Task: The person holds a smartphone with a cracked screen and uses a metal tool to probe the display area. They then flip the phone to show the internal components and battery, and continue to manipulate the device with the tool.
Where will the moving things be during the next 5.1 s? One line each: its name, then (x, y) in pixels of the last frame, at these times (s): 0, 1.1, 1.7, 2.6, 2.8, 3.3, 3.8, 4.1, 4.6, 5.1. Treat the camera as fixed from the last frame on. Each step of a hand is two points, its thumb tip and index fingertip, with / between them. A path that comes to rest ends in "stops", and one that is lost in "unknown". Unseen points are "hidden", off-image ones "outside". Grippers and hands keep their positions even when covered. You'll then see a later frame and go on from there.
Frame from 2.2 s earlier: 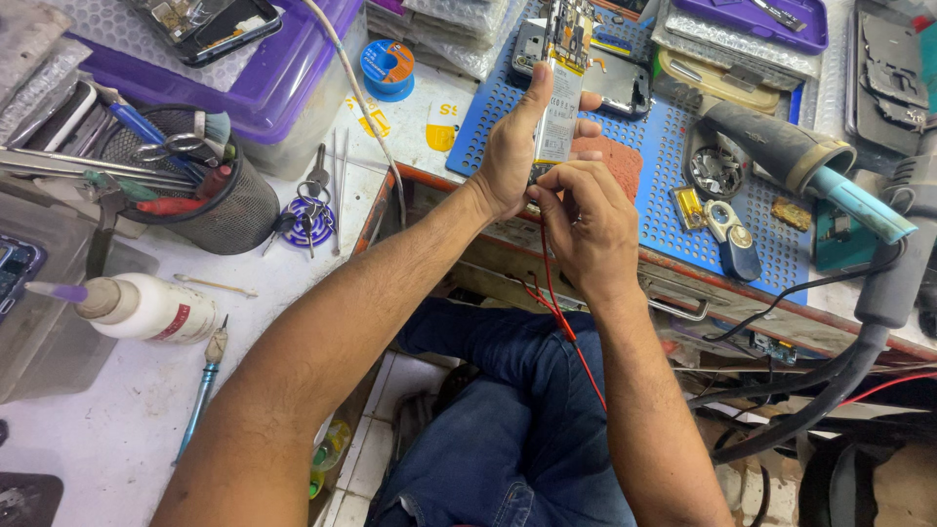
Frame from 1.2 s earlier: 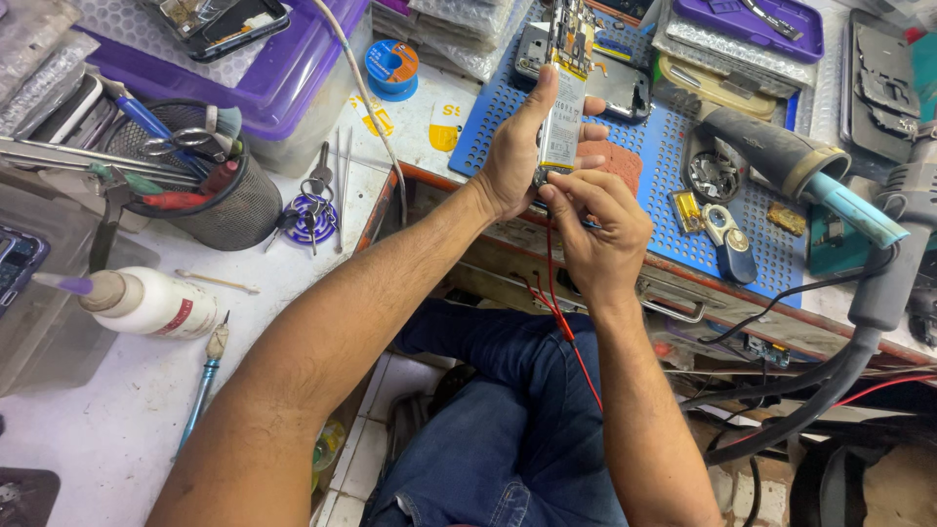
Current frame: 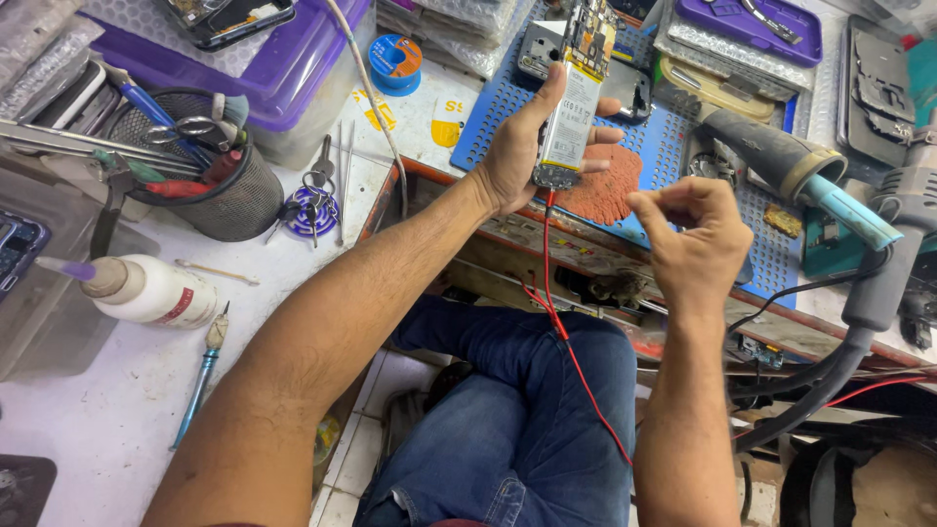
opened smartphone with exposed battery: (574, 94) (583, 85) (584, 89) (579, 86) (578, 87) (578, 84) (569, 89) (593, 79) (631, 77) (628, 83)
red charging cable: (558, 322) (558, 319) (558, 319) (556, 319) (556, 318) (562, 320) (562, 318) (567, 317) (577, 316) (577, 315)
left hand: (554, 66)/(603, 80) (567, 92)/(591, 61) (576, 97)/(587, 61) (565, 88)/(587, 63) (565, 90)/(585, 61) (563, 90)/(585, 64) (567, 85)/(571, 62) (579, 102)/(561, 56) (582, 102)/(592, 47) (578, 94)/(606, 60)
right hand: (637, 193)/(671, 194) (545, 193)/(553, 185) (567, 187)/(565, 182) (560, 175)/(558, 169) (562, 184)/(563, 174) (558, 178)/(564, 177) (553, 203)/(591, 159) (585, 184)/(613, 145) (633, 174)/(646, 137) (627, 182)/(642, 142)

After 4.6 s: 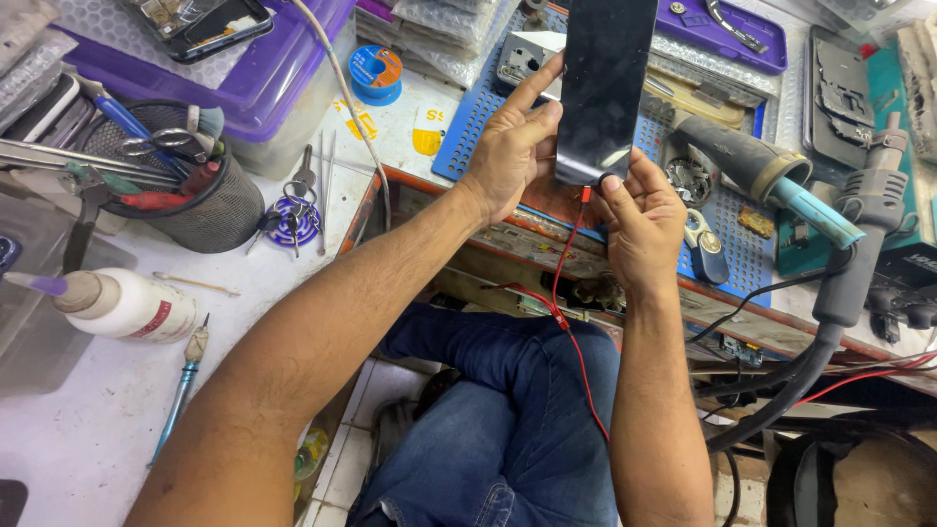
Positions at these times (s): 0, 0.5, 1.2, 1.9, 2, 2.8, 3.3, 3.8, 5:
opened smartphone with exposed battery: (603, 85) (601, 90) (598, 92) (599, 94) (599, 94) (598, 95) (593, 91) (584, 93) (599, 95)
left hand: (557, 109)/(565, 56) (553, 101)/(579, 69) (549, 96)/(578, 65) (548, 99)/(579, 70) (549, 98)/(578, 70) (549, 97)/(578, 69) (545, 93)/(576, 67) (539, 92)/(569, 68) (593, 129)/(568, 58)
right hand: (609, 178)/(620, 142) (603, 185)/(616, 146) (531, 201)/(575, 151) (544, 192)/(593, 147) (547, 189)/(588, 148) (530, 199)/(577, 151) (572, 201)/(616, 167) (569, 220)/(607, 186) (589, 208)/(607, 205)

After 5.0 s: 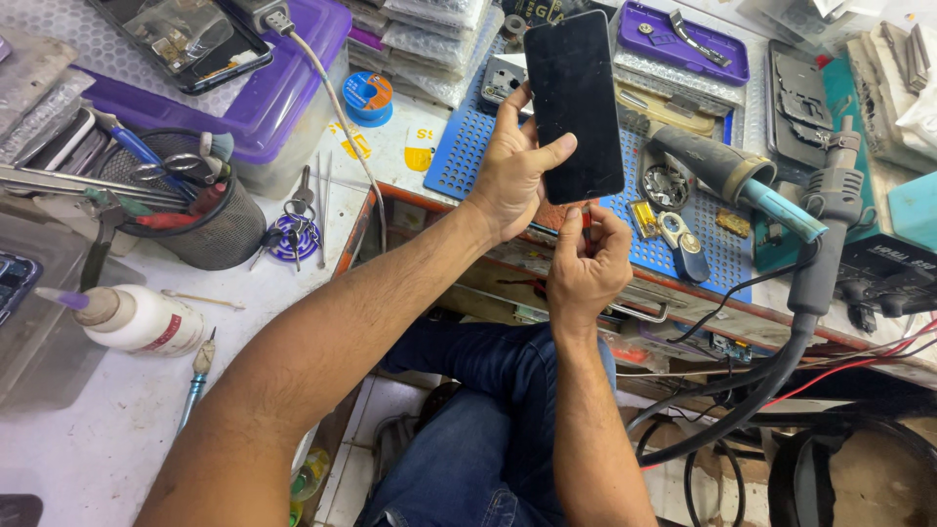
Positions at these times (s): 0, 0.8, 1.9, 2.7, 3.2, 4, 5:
opened smartphone with exposed battery: (574, 108) (582, 122) (582, 103) (583, 103) (583, 95) (598, 112) (590, 108)
red charging cable: (553, 305) (571, 323) (582, 333) (581, 331) (568, 325) stops
left hand: (570, 139)/(544, 76) (569, 121)/(578, 94) (579, 129)/(530, 64) (581, 138)/(535, 59) (517, 76)/(534, 30) (527, 73)/(614, 65) (610, 122)/(579, 56)
right hand: (572, 212)/(589, 209) (602, 224)/(605, 196) (602, 209)/(595, 190) (600, 210)/(622, 181) (586, 224)/(591, 197) (579, 219)/(579, 212) (576, 219)/(578, 215)

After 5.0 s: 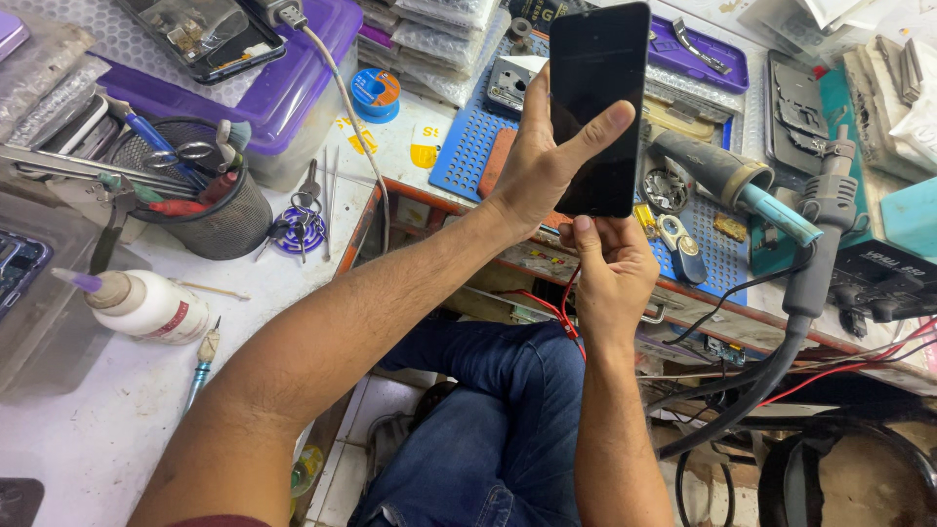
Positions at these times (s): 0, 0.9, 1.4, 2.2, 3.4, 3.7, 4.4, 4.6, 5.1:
opened smartphone with exposed battery: (597, 110) (553, 125) (577, 122) (621, 110) (602, 124) (579, 92) (616, 141) (617, 146) (584, 155)
red charging cable: (567, 325) (548, 303) (559, 338) (563, 342) (540, 338) (535, 345) (525, 356) stops
left hand: (618, 123)/(587, 58) (534, 110)/(592, 68) (637, 145)/(596, 98) (551, 75)/(657, 92) (554, 81)/(646, 106) (514, 39)/(621, 48) (570, 93)/(659, 114) (576, 97)/(659, 115) (546, 106)/(616, 120)
right hand: (580, 219)/(582, 216) (561, 241)/(575, 228) (585, 231)/(586, 222) (604, 236)/(587, 245) (590, 245)/(584, 253) (572, 258)/(561, 241) (585, 251)/(602, 215) (597, 237)/(609, 209) (539, 254)/(578, 214)

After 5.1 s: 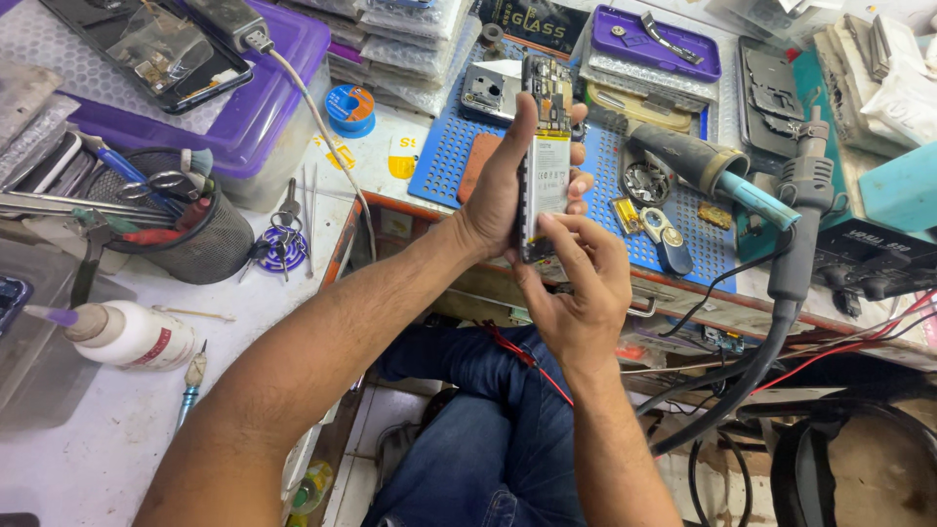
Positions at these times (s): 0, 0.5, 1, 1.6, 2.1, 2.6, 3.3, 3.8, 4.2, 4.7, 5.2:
opened smartphone with exposed battery: (548, 158) (557, 180) (547, 185) (547, 192) (519, 170) (526, 168) (535, 171) (535, 148) (525, 173) stops
thin metal pry tool: hidden hidden hidden hidden hidden hidden hidden (456, 281) (614, 228) (610, 227) (522, 285)
left hand: (505, 114)/(581, 120) (525, 113)/(612, 158) (517, 127)/(596, 165) (519, 132)/(595, 174) (492, 125)/(566, 153) (485, 115)/(557, 166) (497, 115)/(567, 167) (492, 117)/(567, 161) (483, 123)/(544, 128) (483, 124)/(543, 125) (488, 124)/(542, 138)
right hand: (513, 259)/(544, 216) (591, 176)/(599, 158) (574, 179)/(586, 162) (575, 183)/(591, 169) (433, 212)/(444, 186) (295, 228)/(267, 226) (230, 198)/(159, 165) (566, 189)/(542, 179) (691, 224)/(690, 222) (640, 225)/(668, 223) (519, 282)/(517, 274)

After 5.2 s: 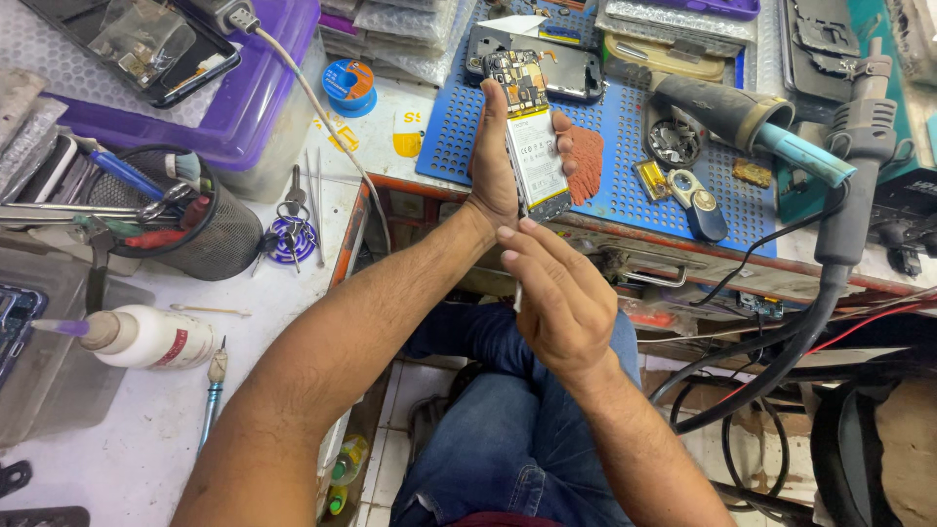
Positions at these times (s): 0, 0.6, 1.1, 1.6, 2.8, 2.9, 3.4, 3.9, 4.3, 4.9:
thin metal pry tool: (521, 263) (568, 247) (500, 281) (493, 281) (603, 260) (654, 227) (618, 210) (581, 234) (611, 212) (529, 266)
left hand: (481, 85)/(544, 96) (486, 85)/(542, 94) (478, 90)/(535, 105) (477, 93)/(535, 109) (484, 102)/(541, 125) (489, 100)/(547, 125) (487, 100)/(559, 131) (487, 102)/(555, 133) (495, 107)/(555, 130) (496, 111)/(537, 126)
right hand: (518, 259)/(514, 252) (545, 236)/(555, 222) (503, 267)/(493, 252) (495, 275)/(481, 257) (577, 238)/(587, 226) (618, 221)/(634, 203) (588, 206)/(601, 191) (560, 215)/(567, 203) (581, 206)/(595, 188) (527, 239)/(522, 235)

